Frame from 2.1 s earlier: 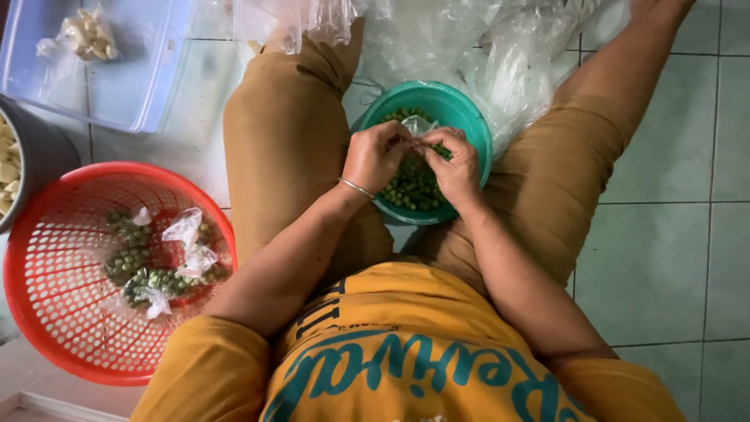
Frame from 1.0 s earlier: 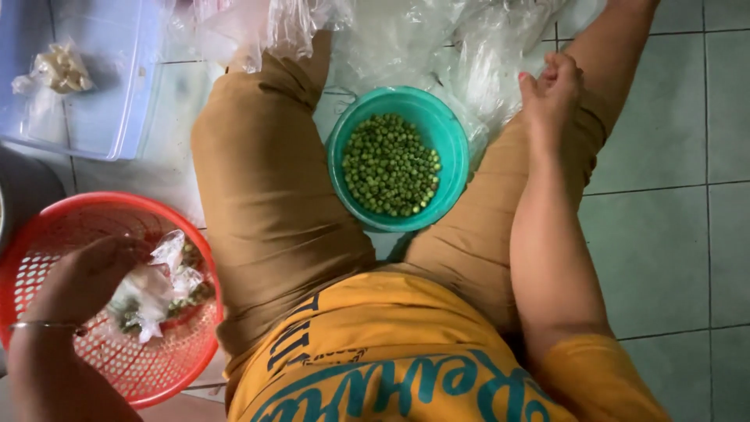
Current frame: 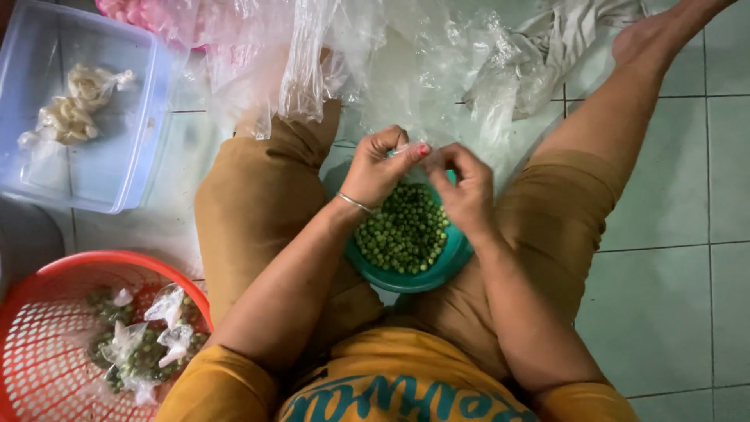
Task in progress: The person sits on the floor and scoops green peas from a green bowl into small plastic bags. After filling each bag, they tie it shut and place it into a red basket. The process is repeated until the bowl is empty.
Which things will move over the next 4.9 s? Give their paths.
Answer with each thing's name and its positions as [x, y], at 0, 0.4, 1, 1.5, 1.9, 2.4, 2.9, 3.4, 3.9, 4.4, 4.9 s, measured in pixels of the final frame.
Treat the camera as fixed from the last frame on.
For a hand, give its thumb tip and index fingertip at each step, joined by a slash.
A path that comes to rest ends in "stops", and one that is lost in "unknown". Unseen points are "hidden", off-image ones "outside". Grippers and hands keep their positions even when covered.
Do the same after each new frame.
small clear plastic bag of peas: [420, 156] [429, 159] [442, 163] [376, 135] [397, 194] [410, 199] [406, 180] [410, 184] [408, 201] [407, 185] [412, 190]
left hand: [429, 149]/[404, 162] [423, 151]/[418, 137] [441, 177]/[437, 175] [363, 138]/[363, 119] [392, 180]/[403, 169] [416, 174]/[416, 173] [402, 154]/[399, 161] [405, 160]/[405, 167] [414, 179]/[420, 182] [405, 160]/[403, 165] [414, 169]/[412, 174]
right hand: [429, 162]/[432, 164] [443, 159]/[462, 123] [443, 159]/[471, 109] [394, 198]/[401, 193] [393, 232]/[394, 223] [427, 216]/[416, 205] [414, 251]/[412, 218] [420, 245]/[413, 233] [426, 214]/[409, 202] [400, 240]/[371, 217] [422, 243]/[411, 236]

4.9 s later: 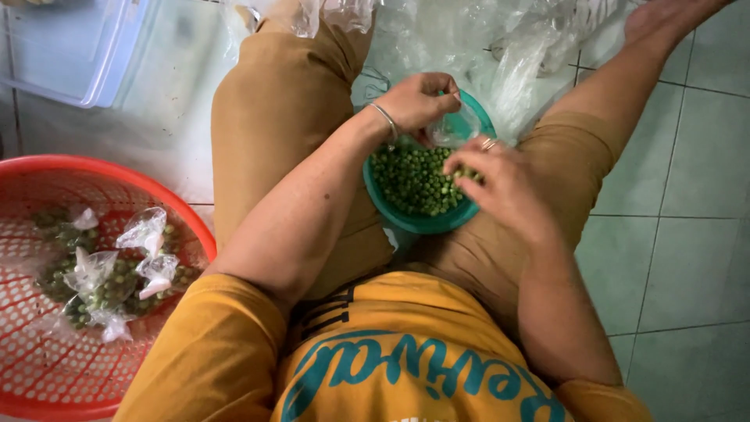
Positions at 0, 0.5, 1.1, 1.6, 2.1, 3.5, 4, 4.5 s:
small clear plastic bag of peas: [452, 125] [449, 124] [448, 121] [444, 131] [451, 140] [437, 178] [433, 184] [435, 147]
left hand: [460, 102]/[455, 108] [459, 100]/[454, 104] [456, 95]/[450, 102] [456, 101]/[453, 110] [466, 116]/[466, 121] [452, 180]/[446, 168] [454, 169]/[453, 170] [443, 146]/[430, 132]
right hand: [456, 181]/[447, 172] [453, 173]/[449, 171] [441, 191]/[432, 187] [462, 141]/[451, 116] [427, 170]/[497, 85] [449, 208]/[483, 219] [459, 192]/[438, 195] [447, 160]/[457, 172]

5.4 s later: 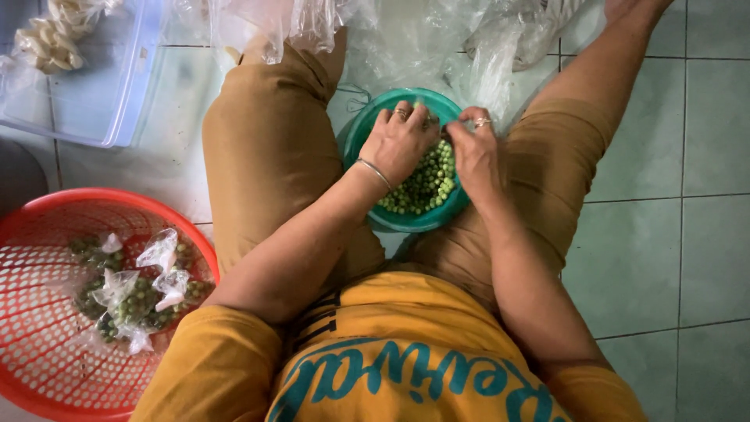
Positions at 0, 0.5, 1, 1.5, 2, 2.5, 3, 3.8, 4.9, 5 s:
small clear plastic bag of peas: [431, 143] [430, 135] [439, 144] [421, 153] [424, 153] [427, 154] [423, 152] [416, 152] [150, 290] [150, 290]
small clear plastic bag of peas: hidden hidden hidden hidden hidden hidden hidden hidden [468, 113] [484, 112]
left hand: [427, 130]/[430, 132] [435, 144]/[430, 136] [440, 137]/[443, 140] [433, 144]/[433, 140] [423, 141]/[422, 118] [423, 134]/[421, 134] [422, 136]/[421, 132] [426, 127]/[426, 126] [449, 111]/[448, 99] [488, 124]/[482, 96]
right hand: [456, 133]/[450, 136] [440, 129]/[440, 132] [452, 127]/[452, 132] [428, 147]/[430, 136] [436, 139]/[433, 135] [434, 141]/[432, 134] [433, 141]/[434, 128] [429, 135]/[423, 132] [477, 117]/[488, 119] [497, 97]/[504, 113]

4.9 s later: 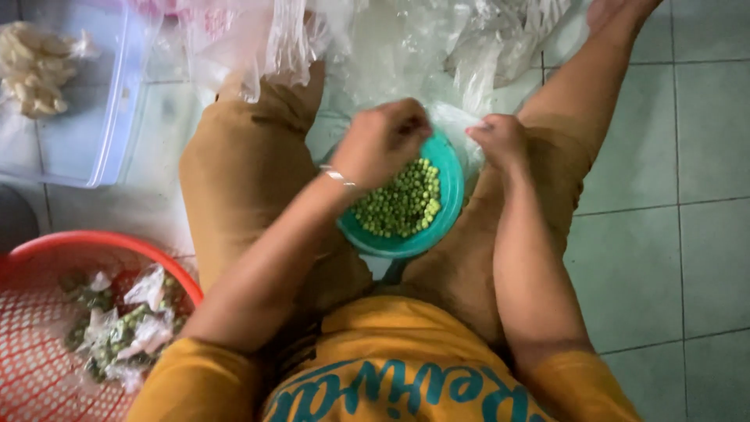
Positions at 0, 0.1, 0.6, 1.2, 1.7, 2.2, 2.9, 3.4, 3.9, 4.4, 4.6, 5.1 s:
small clear plastic bag of peas: [457, 127] [472, 127] [452, 119] [441, 122] [441, 129] [408, 106] [403, 141] [408, 168] [409, 136] [407, 141] [412, 145] [413, 142]
left hand: [428, 136]/[426, 125] [469, 147]/[462, 119] [440, 115]/[444, 111] [437, 134]/[434, 127] [435, 152]/[432, 126] [387, 94]/[390, 88] [399, 118]/[402, 120] [420, 139]/[427, 145] [399, 114]/[406, 116] [400, 116]/[405, 120] [409, 122]/[413, 129] [409, 118]/[411, 123]
right hand: [466, 131]/[478, 132] [483, 112]/[491, 128] [464, 109]/[480, 120] [447, 113]/[483, 61] [447, 111]/[491, 58] [438, 124]/[439, 114] [404, 204]/[407, 204] [426, 182]/[409, 168] [414, 221]/[405, 184] [392, 197]/[391, 196] [416, 199]/[407, 191] [416, 189]/[413, 188]

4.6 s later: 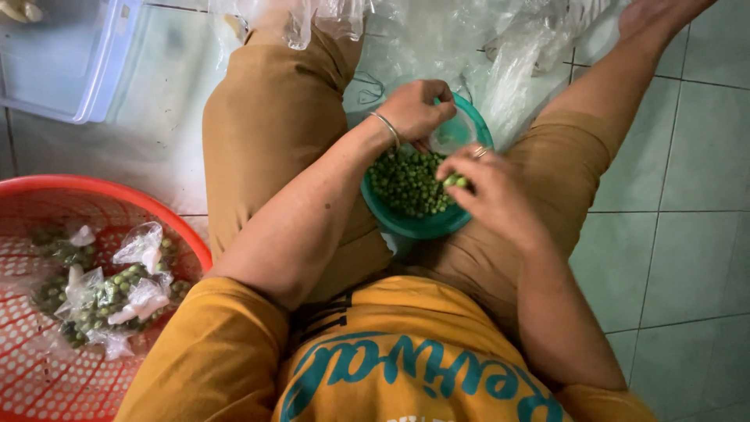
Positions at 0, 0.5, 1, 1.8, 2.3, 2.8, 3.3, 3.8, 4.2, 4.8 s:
small clear plastic bag of peas: [450, 132] [449, 129] [445, 124] [445, 132] [444, 132] [442, 140] [447, 135] [458, 133] [468, 147] [451, 156]
left hand: [453, 108]/[452, 115] [451, 103]/[450, 109] [445, 99]/[443, 104] [451, 107]/[449, 111] [447, 103]/[445, 107] [451, 111]/[448, 114] [458, 112]/[459, 117] [479, 133]/[464, 155] [460, 174]/[451, 168] [451, 153]/[441, 168]
right hand: [448, 189]/[440, 179] [448, 178]/[445, 177] [399, 193]/[386, 190] [445, 168]/[435, 160] [413, 198]/[406, 202] [455, 149]/[441, 141] [447, 149]/[453, 139] outside/[733, 52] [617, 70]/[609, 77] [459, 221]/[483, 123]

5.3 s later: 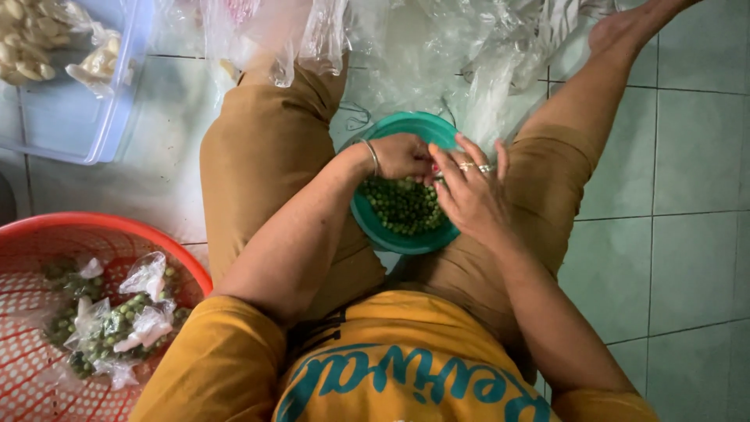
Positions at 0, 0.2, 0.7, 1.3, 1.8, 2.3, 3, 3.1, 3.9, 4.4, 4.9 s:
small clear plastic bag of peas: [429, 173] [429, 158] [435, 118] [465, 152] [448, 156] [436, 157] [444, 162] [437, 168] [433, 180] [138, 316] [156, 332]
empty clear plastic bag: hidden hidden hidden hidden hidden hidden hidden hidden hidden [482, 95] [503, 110]
left hand: [431, 170]/[430, 183] [432, 142]/[421, 154] [435, 137]/[429, 141] [465, 146]/[452, 149] [447, 156]/[445, 146] [435, 154]/[433, 147] [435, 153]/[431, 146] [430, 152]/[427, 146] [407, 135]/[408, 133] [128, 257]/[122, 261] [435, 135]/[431, 128]
right hand: [436, 182]/[431, 146] [444, 152]/[451, 164] [458, 163]/[458, 171] [458, 143]/[469, 142] [454, 142]/[453, 137] [429, 154]/[433, 147] [440, 162]/[459, 124] [436, 159]/[438, 136] [420, 166]/[416, 155] [473, 97]/[492, 108] [527, 97]/[521, 103]

